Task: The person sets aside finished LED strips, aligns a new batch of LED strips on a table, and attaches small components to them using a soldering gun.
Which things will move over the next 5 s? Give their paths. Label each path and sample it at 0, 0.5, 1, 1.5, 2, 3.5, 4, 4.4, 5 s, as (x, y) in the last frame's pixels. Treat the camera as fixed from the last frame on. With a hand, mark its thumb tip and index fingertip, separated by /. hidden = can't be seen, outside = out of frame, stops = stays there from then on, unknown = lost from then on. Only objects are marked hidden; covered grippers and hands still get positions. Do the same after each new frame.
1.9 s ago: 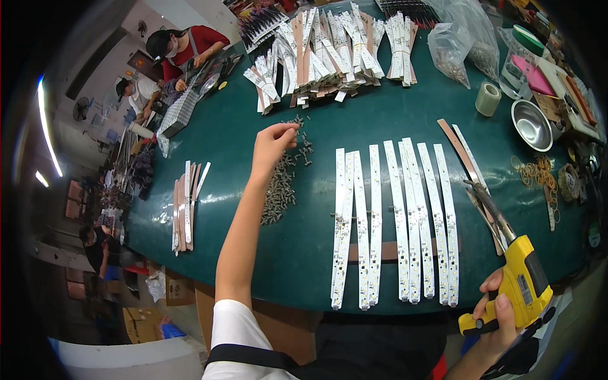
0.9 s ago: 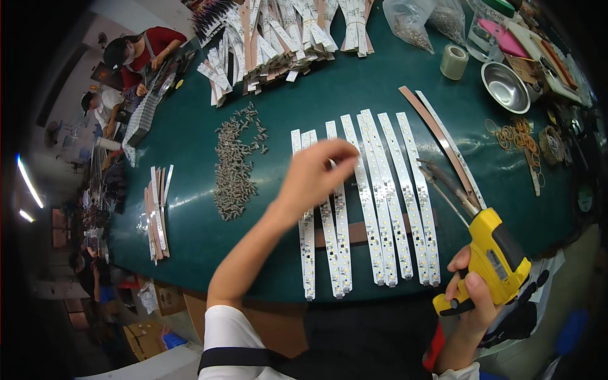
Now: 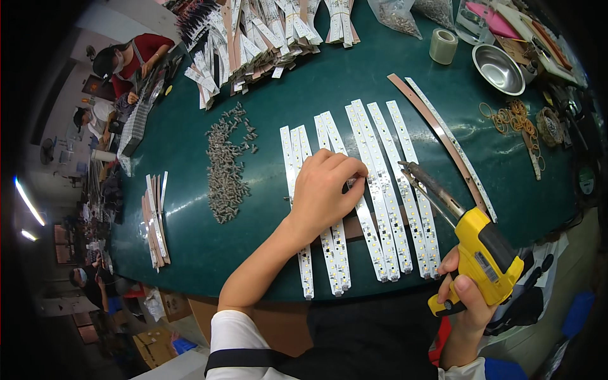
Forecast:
yellow soldering gun: (485, 250) (460, 246) (449, 238) (458, 239) (525, 216) (540, 233) (538, 234) (532, 236) (522, 239)
left hand: (357, 180)/(361, 176) (359, 182)/(359, 176) (357, 183)/(356, 176) (358, 182)/(357, 175) (359, 181)/(357, 174) (235, 132)/(233, 129) (230, 131)/(230, 125) (231, 131)/(229, 131) (331, 150)/(331, 144)
right hand: (463, 275)/(469, 230) (436, 271)/(443, 225) (426, 261)/(432, 218) (432, 262)/(444, 212) (514, 233)/(507, 200) (529, 253)/(523, 213) (527, 254)/(519, 215) unknown

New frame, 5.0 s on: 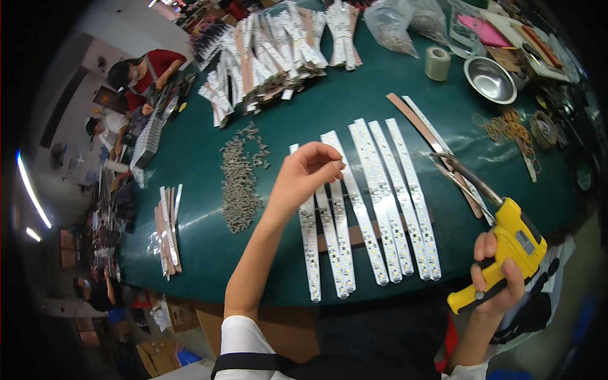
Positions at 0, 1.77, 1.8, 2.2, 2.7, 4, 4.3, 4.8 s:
yellow soldering gun: (517, 237) (465, 242) (465, 242) (460, 239) (464, 237) (493, 236) (501, 236) (558, 206)
white LED strip: (379, 203) (378, 214) (378, 214) (378, 217) (377, 215) (373, 206) stops
small grey component: (341, 171) (388, 181) (387, 181) (388, 182) (387, 181) hidden hidden hidden
left hand: (339, 164)/(338, 159) (381, 185)/(382, 179) (381, 185)/(382, 179) (382, 185)/(383, 178) (380, 187)/(380, 179) (349, 168)/(348, 156) (250, 148)/(249, 145) (244, 144)/(245, 139)
right hand: (510, 260)/(499, 217) (444, 262)/(445, 232) (444, 261)/(445, 232) (438, 261)/(446, 220) (439, 257)/(450, 213) (467, 255)/(476, 221) (477, 254)/(483, 221) (565, 207)/(556, 193)

